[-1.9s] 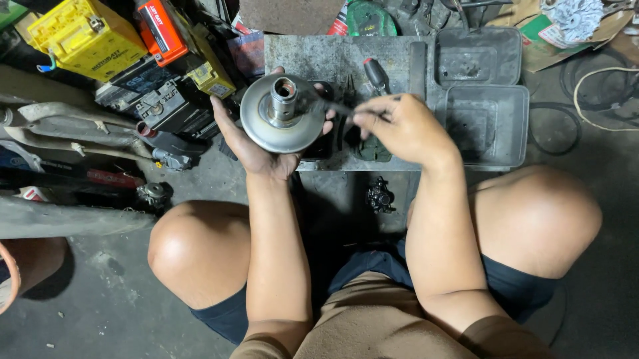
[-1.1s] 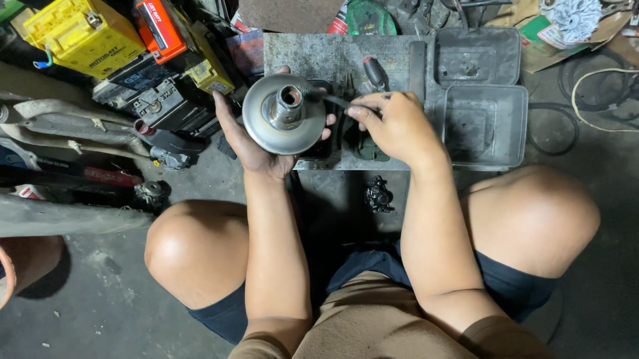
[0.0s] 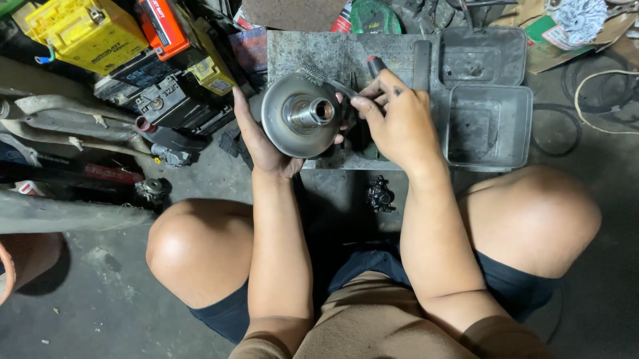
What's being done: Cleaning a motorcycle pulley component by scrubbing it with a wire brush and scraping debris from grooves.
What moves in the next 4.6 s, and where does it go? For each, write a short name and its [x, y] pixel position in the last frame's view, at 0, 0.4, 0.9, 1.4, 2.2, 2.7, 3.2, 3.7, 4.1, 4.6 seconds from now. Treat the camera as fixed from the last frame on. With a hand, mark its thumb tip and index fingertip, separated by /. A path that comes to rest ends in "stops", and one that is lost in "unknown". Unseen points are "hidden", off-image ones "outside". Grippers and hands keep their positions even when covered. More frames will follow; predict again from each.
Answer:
silver metal pulley disc with shaft: [301, 115] [291, 110] [274, 103] [268, 104] [269, 103] [267, 104] [277, 104] stops
dark toothbrush-style scrub brush: [345, 91] [344, 92] [325, 99] [326, 91] [321, 101] [330, 93] [337, 100] [339, 94] [348, 91] [359, 102]
left hand: [225, 93]/[308, 81] [226, 95]/[293, 66] [210, 109]/[256, 60] [209, 115]/[241, 72] [218, 105]/[233, 74] [241, 107]/[231, 74] [226, 100]/[249, 68] [228, 99]/[251, 67] [229, 99]/[250, 65] [243, 94]/[255, 62]
right hand: [354, 100]/[358, 100] [361, 106]/[364, 97] [346, 121]/[345, 116] [345, 110]/[343, 96] [325, 106]/[328, 102] [345, 107]/[346, 93] [354, 107]/[355, 97] [355, 105]/[354, 91] [367, 102]/[367, 90] [376, 110]/[374, 100]

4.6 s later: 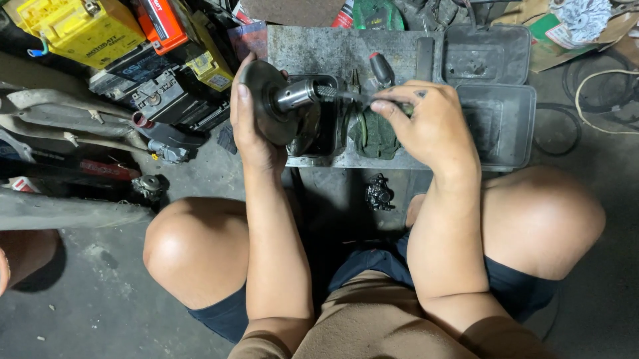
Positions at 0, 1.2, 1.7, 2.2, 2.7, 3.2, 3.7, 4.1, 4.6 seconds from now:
silver metal pulley disc with shaft: [274, 102] [254, 100] [254, 103] [255, 104] [259, 104] [279, 105] [295, 113] [303, 117] [292, 111]
dark toothbrush-style scrub brush: [361, 98] [338, 110] [346, 83] [328, 108] [337, 102] [342, 97] [344, 85] stops
left hand: [242, 89]/[254, 56] [191, 116]/[224, 61] [190, 120]/[224, 60] [192, 122]/[229, 60] [190, 121]/[239, 59] [201, 105]/[268, 53] [219, 101]/[293, 58] [228, 97]/[305, 63] [219, 103]/[289, 59]
right hand: [378, 106]/[376, 96] [345, 116]/[344, 107] [359, 94]/[360, 93] [340, 116]/[343, 111] [352, 111]/[354, 101] [359, 105]/[362, 95] [360, 95]/[365, 86] [359, 97]/[363, 86] [366, 103]/[370, 94]

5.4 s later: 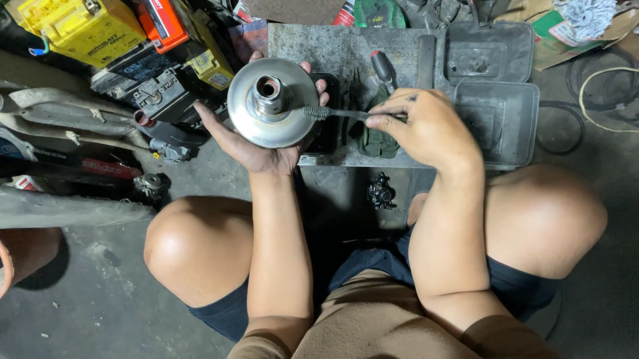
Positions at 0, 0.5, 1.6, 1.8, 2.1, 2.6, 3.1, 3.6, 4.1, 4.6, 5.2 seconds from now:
silver metal pulley disc with shaft: [273, 102] [281, 103] [301, 112] [305, 112] [306, 113] [308, 113] [292, 106] [290, 108] [270, 103] [276, 105] [272, 99]
dark toothbrush-style scrub brush: [354, 115] [361, 84] [349, 85] [345, 94] [342, 87] [337, 97] [350, 79] [343, 87] [339, 113] [346, 96] [340, 115]
left hand: [200, 104]/[259, 52] [207, 101]/[272, 53] [229, 91]/[305, 60] [234, 90]/[310, 60] [237, 88]/[311, 62] [242, 89]/[312, 63] [226, 97]/[284, 56] [224, 101]/[282, 60] [204, 113]/[252, 56] [202, 111]/[259, 54] [209, 113]/[252, 59]
right hand: [372, 123]/[375, 114] [376, 94]/[382, 85] [362, 95]/[365, 85] [354, 100]/[354, 88] [361, 100]/[363, 91] [362, 111]/[357, 100] [366, 96]/[368, 93] [363, 104]/[362, 97] [360, 123]/[356, 121] [369, 110]/[368, 100] [363, 122]/[359, 128]

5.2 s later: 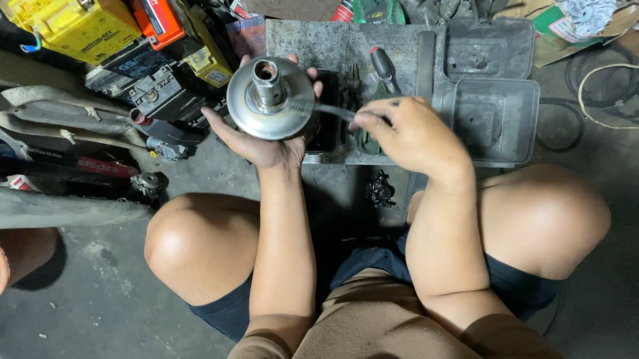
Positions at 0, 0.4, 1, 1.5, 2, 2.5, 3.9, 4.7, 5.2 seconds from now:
silver metal pulley disc with shaft: [271, 96] [276, 97] [274, 97] [271, 98] [273, 99] [273, 97] [275, 95] [290, 102] [294, 104]
dark toothbrush-style scrub brush: [339, 112] [331, 121] [332, 121] [322, 128] [321, 130] [318, 126] [339, 122] [359, 88] [356, 84]
left hand: [206, 110]/[250, 55] [211, 114]/[252, 59] [212, 112]/[248, 58] [212, 115]/[244, 61] [213, 116]/[246, 61] [214, 114]/[243, 58] [203, 108]/[257, 52] [221, 84]/[287, 57] [224, 88]/[294, 54]
right hand: [364, 119]/[359, 125] [352, 128]/[349, 135] [351, 127]/[348, 123] [340, 137]/[341, 129] [341, 140]/[339, 140] [340, 137]/[333, 143] [360, 130]/[356, 132] [380, 101]/[373, 105] [374, 97]/[371, 108]

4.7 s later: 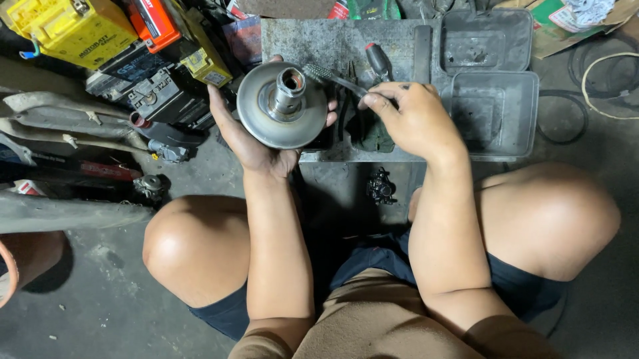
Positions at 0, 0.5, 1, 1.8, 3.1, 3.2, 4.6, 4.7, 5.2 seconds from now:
silver metal pulley disc with shaft: [283, 104] [286, 105] [299, 109] [304, 117] [273, 103] [271, 102] [276, 94] stops
dark toothbrush-style scrub brush: [351, 87] [348, 83] [347, 101] [344, 94] [326, 100] [334, 99] [318, 108] [326, 97] [328, 97]
left hand: [213, 88]/[277, 58] [215, 92]/[285, 56] [229, 86]/[303, 57] [245, 87]/[310, 66] [213, 95]/[257, 62] [214, 96]/[256, 63] [241, 99]/[230, 74] [245, 101]/[230, 77] [270, 98]/[225, 76]
right hand: [372, 99]/[367, 104] [367, 95]/[365, 107] [363, 110]/[362, 104] [361, 104]/[366, 107] [346, 105]/[350, 98] [356, 103]/[359, 94] [340, 112]/[338, 118] [343, 102]/[338, 108] [350, 103]/[346, 108]

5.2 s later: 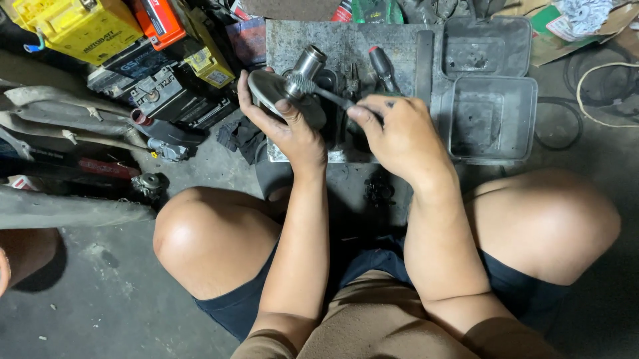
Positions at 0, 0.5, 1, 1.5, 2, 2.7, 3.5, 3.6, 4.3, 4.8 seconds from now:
silver metal pulley disc with shaft: [290, 94] [289, 93] [295, 90] [323, 100] [333, 112] [305, 103] [281, 100] [279, 99] [284, 101] [294, 106]
dark toothbrush-style scrub brush: [336, 99] [350, 82] [339, 103] [352, 113] [374, 84] [377, 92] [338, 124] [330, 139] [357, 97] [367, 117]
left hand: [280, 98]/[235, 76] [289, 97]/[238, 79] [309, 97]/[253, 70] [314, 121]/[285, 58] [330, 124]/[301, 58] [251, 115]/[285, 51] [209, 115]/[261, 58] [211, 115]/[255, 61] [214, 104]/[275, 55] [226, 98]/[293, 53]
right hand: [359, 106]/[353, 110] [364, 95]/[363, 103] [357, 113]/[360, 113] [376, 121]/[373, 119] [392, 97]/[398, 91] [389, 95]/[391, 85] [356, 136]/[356, 132] [348, 146]/[348, 142] [379, 107]/[381, 101] [389, 121]/[381, 125]

